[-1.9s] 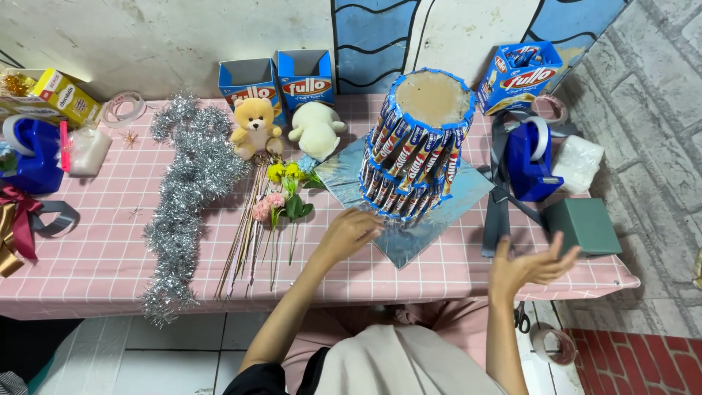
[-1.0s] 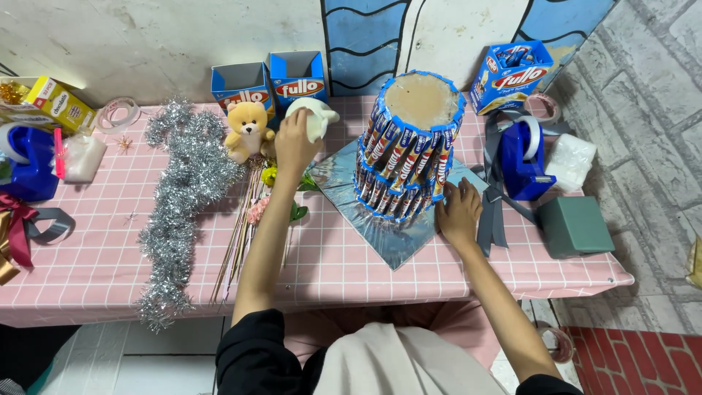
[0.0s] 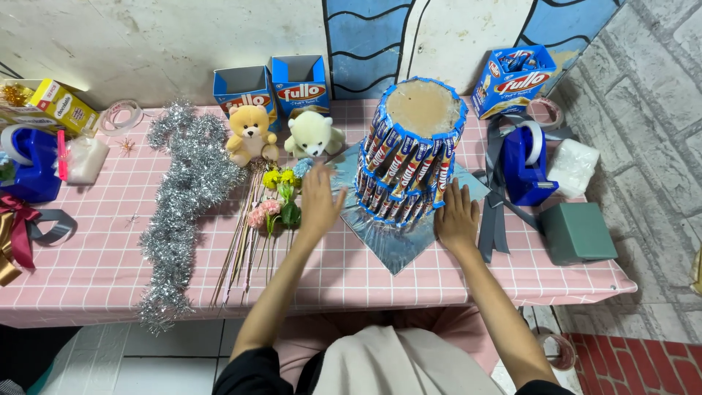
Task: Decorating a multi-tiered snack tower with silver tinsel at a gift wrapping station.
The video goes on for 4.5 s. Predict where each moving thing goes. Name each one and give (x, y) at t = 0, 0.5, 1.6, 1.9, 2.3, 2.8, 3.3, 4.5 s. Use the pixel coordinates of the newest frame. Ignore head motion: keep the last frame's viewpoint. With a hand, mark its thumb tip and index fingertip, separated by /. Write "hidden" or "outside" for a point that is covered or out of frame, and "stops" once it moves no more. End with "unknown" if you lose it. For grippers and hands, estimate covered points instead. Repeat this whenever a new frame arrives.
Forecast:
tiered snack tower on silver base: (408, 157) (411, 159) (419, 161) (422, 148) (422, 149) (418, 152) (414, 153) (412, 153)
left hand: (346, 187)/(336, 174) (324, 187)/(326, 164) (330, 203)/(311, 177) (323, 208)/(312, 184) (324, 210)/(318, 184) (372, 220)/(364, 196) (356, 208)/(352, 188) (347, 199)/(347, 181)
right hand: (440, 204)/(445, 185) (442, 205)/(450, 188) (447, 215)/(462, 194) (451, 197)/(465, 178) (451, 197)/(464, 178) (445, 204)/(459, 186) (443, 222)/(449, 203) (500, 209)/(497, 208)

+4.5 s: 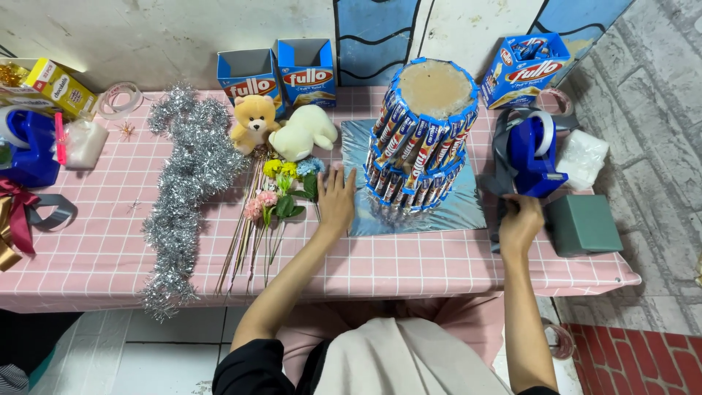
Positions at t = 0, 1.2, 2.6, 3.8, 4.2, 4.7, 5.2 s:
grey satin ribbon: (503, 183) (499, 149) stops
left hand: (354, 188)/(354, 169) (411, 173)/(376, 82) (408, 178)/(385, 86) (386, 155)/(382, 149) (394, 153)/(368, 108) (395, 157)/(375, 114) (384, 163)/(369, 134)
right hand: (508, 201)/(505, 199) (408, 160)/(491, 97) (420, 177)/(467, 108) (400, 162)/(478, 117) (399, 163)/(475, 119) (400, 166)/(477, 121) (421, 179)/(473, 146)

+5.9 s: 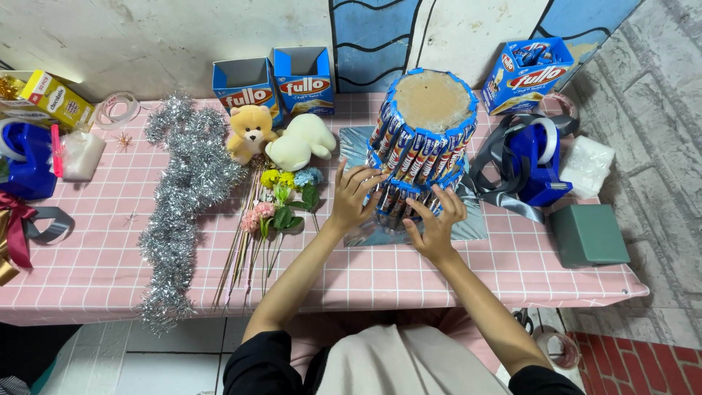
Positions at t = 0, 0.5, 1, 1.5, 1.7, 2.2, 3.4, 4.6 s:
left hand: (381, 191)/(386, 175) (363, 184)/(376, 168) (366, 154)/(378, 141) (368, 163)/(376, 146) (367, 162)/(375, 151) (369, 168)/(378, 148) (391, 197)/(396, 179) (390, 196)/(397, 177)
right hand: (404, 219)/(408, 199) (387, 197)/(392, 177) (389, 192)/(392, 176) (384, 190)/(389, 176) (374, 179)/(381, 160) (377, 180)/(390, 165) (405, 211)/(407, 191) (412, 194)/(413, 183)

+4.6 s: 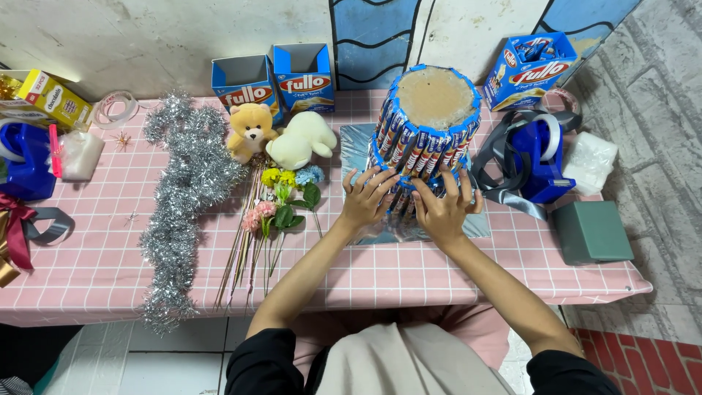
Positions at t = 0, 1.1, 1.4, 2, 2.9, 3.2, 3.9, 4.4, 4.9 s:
left hand: (392, 196)/(399, 176) (390, 196)/(400, 181) (390, 196)/(399, 180) (389, 199)/(399, 183) (365, 176)/(367, 150) (368, 173)/(373, 148) (366, 157)/(379, 144) (361, 152)/(381, 144) (348, 146)/(376, 145)
right hand: (414, 194)/(415, 183) (419, 203)/(412, 184) (415, 199)/(415, 180) (418, 204)/(412, 184) (468, 191)/(475, 166) (468, 189)/(475, 164) (461, 190)/(467, 163) stops

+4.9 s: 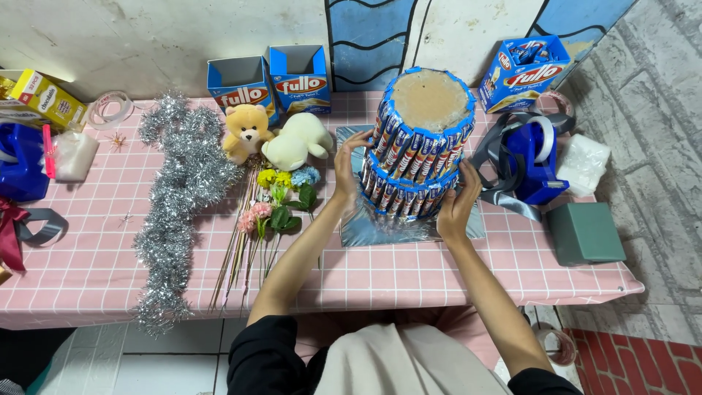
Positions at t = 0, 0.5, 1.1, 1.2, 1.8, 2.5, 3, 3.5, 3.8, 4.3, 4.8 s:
silver tinsel strand: hidden hidden (182, 188) (180, 181) (95, 114) (363, 167) (431, 107) (426, 69) (473, 131) (419, 189) (415, 193)
left hand: (342, 147)/(371, 146) (285, 140)/(301, 138) (213, 202)/(202, 188) (203, 190)/(194, 182) (127, 106)/(91, 104) (341, 186)/(348, 150) (324, 186)/(330, 182) (347, 97)/(344, 109) (339, 151)/(339, 137) (371, 178)/(382, 167) (386, 181)/(384, 175)
right hand: (453, 191)/(462, 163) (465, 192)/(476, 167) (463, 193)/(473, 169) (464, 193)/(475, 169) (467, 197)/(476, 175) (384, 181)/(378, 165) (574, 38)/(564, 61) (506, 56)/(496, 60) (505, 148)/(504, 148) (469, 186)/(463, 170) (440, 186)/(450, 181)

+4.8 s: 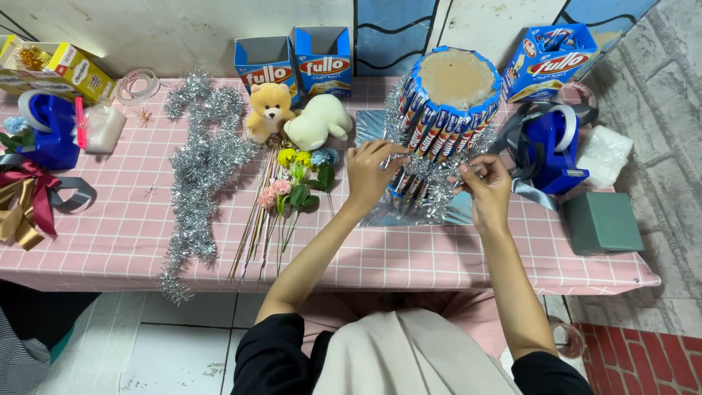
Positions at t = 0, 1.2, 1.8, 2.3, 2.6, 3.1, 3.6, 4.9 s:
silver tinsel strand: (437, 172) (425, 168) (422, 165) (419, 162) (418, 164) (416, 158) (424, 165) (423, 160)
left hand: (409, 159)/(407, 153) (404, 161)/(405, 156) (397, 163)/(404, 159) (388, 158)/(403, 157) (393, 153)/(407, 152) (388, 151)/(388, 150) (390, 142)/(387, 151) (385, 134)/(387, 138)
right hand: (462, 166)/(472, 163) (427, 169)/(434, 171) (427, 171)/(427, 162) (418, 165)/(426, 169) (423, 178)/(425, 160) (415, 164)/(423, 162) (423, 184)/(420, 177) (438, 170)/(442, 162)

